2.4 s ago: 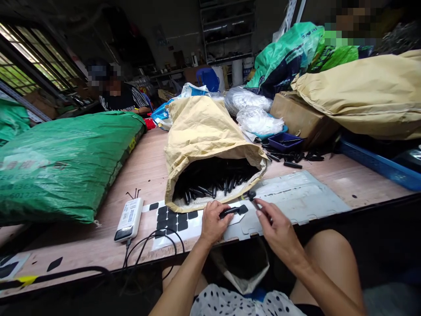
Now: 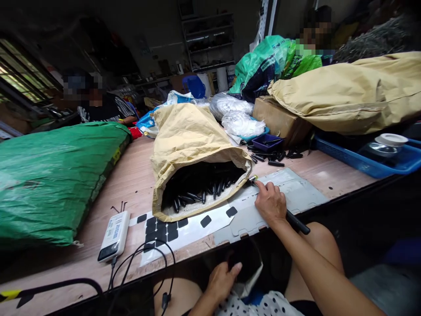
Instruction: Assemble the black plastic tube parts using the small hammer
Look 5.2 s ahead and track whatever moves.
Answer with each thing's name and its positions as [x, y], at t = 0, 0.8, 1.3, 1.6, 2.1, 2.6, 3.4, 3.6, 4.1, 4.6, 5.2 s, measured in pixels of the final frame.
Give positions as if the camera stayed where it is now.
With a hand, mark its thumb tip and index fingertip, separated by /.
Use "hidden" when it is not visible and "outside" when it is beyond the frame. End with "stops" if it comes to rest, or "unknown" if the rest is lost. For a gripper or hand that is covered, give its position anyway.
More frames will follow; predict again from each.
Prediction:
small hammer with black handle: [271, 199] [271, 198] [272, 199] [271, 199] [267, 189] [231, 217] [264, 195] [271, 198] stops
black plastic tube part: hidden [176, 203] [186, 206] [219, 212] [219, 215] [217, 215] [220, 215] [220, 214] [220, 214] [247, 265] hidden
left hand: [238, 267]/[236, 273] [177, 205]/[172, 206] [189, 208]/[185, 207] [220, 217]/[219, 214] [221, 217]/[220, 214] [221, 218]/[221, 214] [219, 220]/[220, 214] [218, 220]/[219, 215] [218, 218]/[220, 214] [246, 267]/[246, 268] [216, 194]/[214, 199]
right hand: [261, 192]/[258, 182] [261, 192]/[258, 182] [261, 192]/[258, 182] [261, 192]/[258, 182] [265, 191]/[261, 180] [234, 223]/[224, 209] [265, 198]/[257, 187] [263, 193]/[257, 183] [259, 192]/[256, 182] stops

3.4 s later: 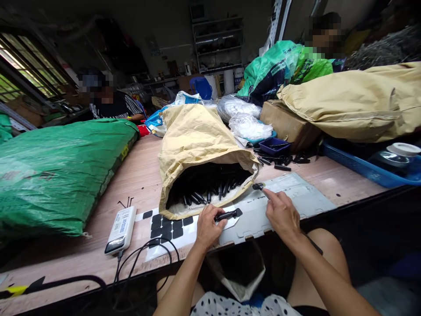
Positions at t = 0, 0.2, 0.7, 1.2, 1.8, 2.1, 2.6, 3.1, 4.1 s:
small hammer with black handle: [270, 197] [277, 202] [275, 202] [276, 201] [275, 201] [275, 201] [274, 201] [255, 208] [267, 199]
black plastic tube part: [225, 215] [225, 215] [225, 214] [250, 267] hidden hidden hidden hidden hidden
black plastic tube part: hidden hidden hidden hidden [220, 191] [219, 192] [221, 214] stops
left hand: [223, 220]/[225, 214] [223, 220]/[224, 215] [223, 218]/[225, 214] [249, 269]/[249, 270] [222, 194]/[220, 199] [221, 195]/[218, 196] [222, 218]/[221, 213] stops
right hand: [271, 201]/[263, 190] [269, 196]/[263, 186] [264, 194]/[262, 185] [264, 195]/[261, 185] [263, 195]/[261, 185] [263, 194]/[261, 184] [263, 194]/[261, 184] [256, 210]/[251, 200] [268, 202]/[262, 189]

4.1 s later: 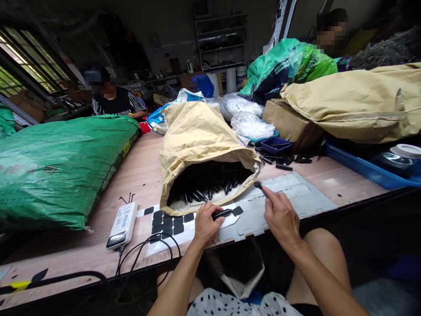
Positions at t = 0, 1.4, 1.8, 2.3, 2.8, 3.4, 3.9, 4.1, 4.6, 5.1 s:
small hammer with black handle: [268, 197] [280, 203] [280, 202] [287, 204] stops
black plastic tube part: hidden hidden [231, 184] [226, 195] [228, 213] [234, 215] [235, 219] [236, 219] [235, 220] [227, 210]
left hand: [221, 218]/[223, 212] [246, 265]/[242, 256] [230, 183]/[228, 188] [229, 193]/[223, 198] [227, 213]/[225, 201] [230, 217]/[235, 218] [230, 219]/[235, 219] [230, 220]/[235, 221] [229, 221]/[233, 223] [229, 215]/[229, 209]
right hand: [269, 201]/[263, 188] [270, 192]/[269, 182] [270, 192]/[269, 182] [255, 199]/[255, 189] [234, 219]/[234, 217] [236, 220]/[237, 220] [235, 223]/[239, 223] [235, 222]/[239, 224] [235, 225]/[239, 225] [266, 194]/[268, 187]

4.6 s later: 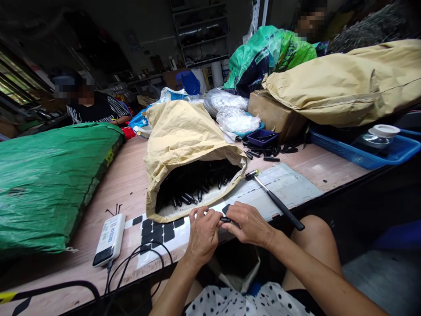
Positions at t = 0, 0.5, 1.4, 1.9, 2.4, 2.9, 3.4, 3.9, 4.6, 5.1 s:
small hammer with black handle: [273, 197] [272, 195] [227, 217] [236, 210] [270, 189] stops
black plastic tube part: [225, 219] [217, 210] [214, 212] [218, 211] [218, 210] [218, 208] [232, 256] hidden hidden hidden
left hand: [218, 222]/[223, 223] [219, 214]/[220, 208] [221, 214]/[220, 212] [220, 214]/[220, 210] [219, 213]/[219, 209] [218, 210]/[219, 208] [240, 259]/[240, 262] [206, 213]/[212, 209] [225, 215]/[225, 205] [218, 214]/[217, 210]
right hand: [224, 225]/[229, 224] [255, 189]/[257, 182] [237, 222]/[223, 208] [245, 214]/[234, 202] [262, 182]/[258, 175] stops

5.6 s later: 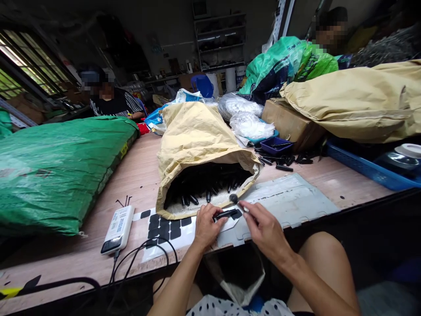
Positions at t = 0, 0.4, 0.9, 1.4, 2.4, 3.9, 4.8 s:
small hammer with black handle: [245, 210] [236, 219] [279, 192] [285, 200] [286, 201] [291, 202] [291, 202]
black plastic tube part: [224, 214] [222, 215] [225, 214] [229, 223] hidden hidden hidden
black plastic tube part: hidden hidden hidden hidden [206, 196] [231, 225] [227, 230]
left hand: [225, 217]/[223, 214] [225, 217]/[224, 215] [223, 218]/[223, 215] [228, 230]/[230, 228] [210, 199]/[206, 207] [225, 230]/[232, 218] [223, 235]/[229, 235]
right hand: [250, 212]/[242, 200] [241, 224]/[232, 211] [278, 195]/[274, 184] [276, 191]/[273, 182] [276, 191]/[273, 182] [238, 230]/[238, 229] [232, 231]/[238, 240]

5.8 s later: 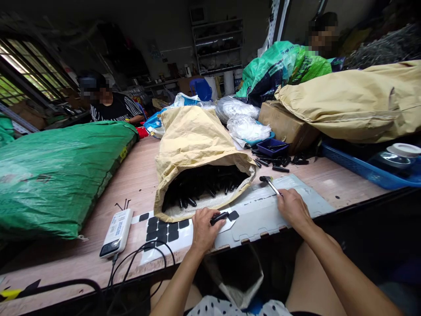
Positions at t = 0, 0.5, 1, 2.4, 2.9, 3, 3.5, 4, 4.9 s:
small hammer with black handle: [284, 200] [230, 223] [243, 223] [283, 204] [284, 205] [283, 206] [281, 201] [229, 226] [282, 204]
black plastic tube part: hidden hidden hidden [182, 201] [207, 212] [218, 216] [219, 217] [216, 220] [223, 219]
left hand: [223, 221]/[222, 215] [223, 221]/[221, 218] [221, 222]/[221, 217] [191, 199]/[188, 199] [206, 214]/[204, 209] [217, 220]/[217, 215] [221, 220]/[221, 217] [220, 221]/[220, 219] [223, 223]/[223, 220]
right hand: [279, 196]/[277, 193] [243, 235]/[229, 219] [254, 227]/[242, 213] [274, 199]/[271, 188] [274, 199]/[271, 188] [274, 199]/[271, 188] [276, 197]/[273, 189] [241, 232]/[229, 218] [262, 206]/[259, 197]

